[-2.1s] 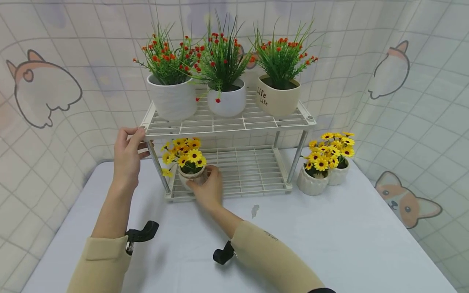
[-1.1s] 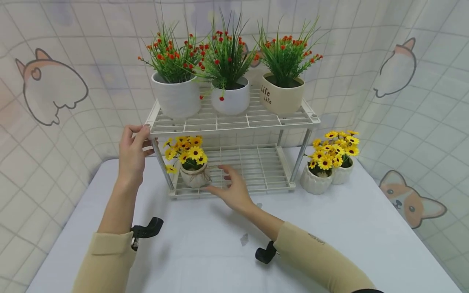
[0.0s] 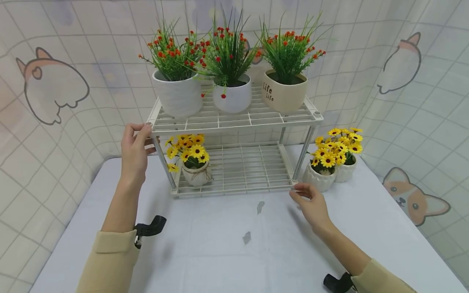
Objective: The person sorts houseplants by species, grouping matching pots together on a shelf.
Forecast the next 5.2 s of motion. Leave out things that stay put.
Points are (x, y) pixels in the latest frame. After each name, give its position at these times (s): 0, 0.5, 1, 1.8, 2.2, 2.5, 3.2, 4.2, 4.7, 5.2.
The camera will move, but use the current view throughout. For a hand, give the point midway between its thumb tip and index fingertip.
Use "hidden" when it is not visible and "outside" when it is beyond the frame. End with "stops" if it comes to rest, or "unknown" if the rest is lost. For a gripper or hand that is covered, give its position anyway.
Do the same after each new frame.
yellow flowers in white textured pot: (322, 169) (322, 169) (323, 168) (325, 171) (325, 172) (325, 174) (314, 190) (259, 176) (245, 167) (236, 162)
right hand: (291, 187) (321, 179) (320, 171) (322, 175) (322, 175) (321, 176) (312, 187) (260, 176) (246, 169) (237, 164)

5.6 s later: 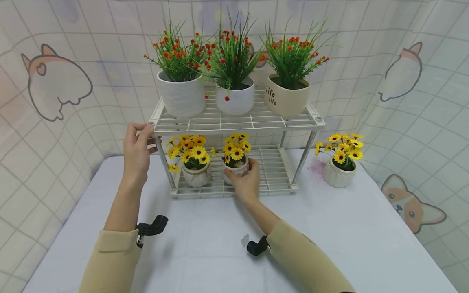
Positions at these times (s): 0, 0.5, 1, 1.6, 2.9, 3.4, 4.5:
yellow flowers in white ribbed pot: (341, 163) (341, 163) (341, 163) (341, 163) (341, 163) (341, 168) (324, 187)
right hand: (234, 164) (242, 170) (264, 182) (312, 177) (338, 165) (338, 169) (324, 186)

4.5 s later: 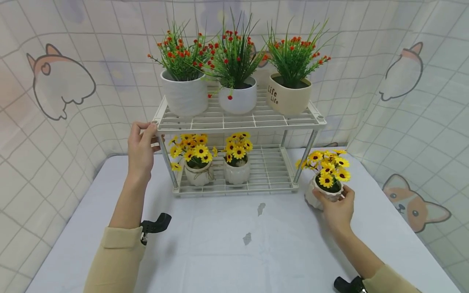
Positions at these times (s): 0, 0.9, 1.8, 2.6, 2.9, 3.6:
yellow flowers in white ribbed pot: (326, 184) (296, 192) (281, 183) (276, 165) stops
right hand: (325, 185) (294, 191) (282, 186) (276, 167) stops

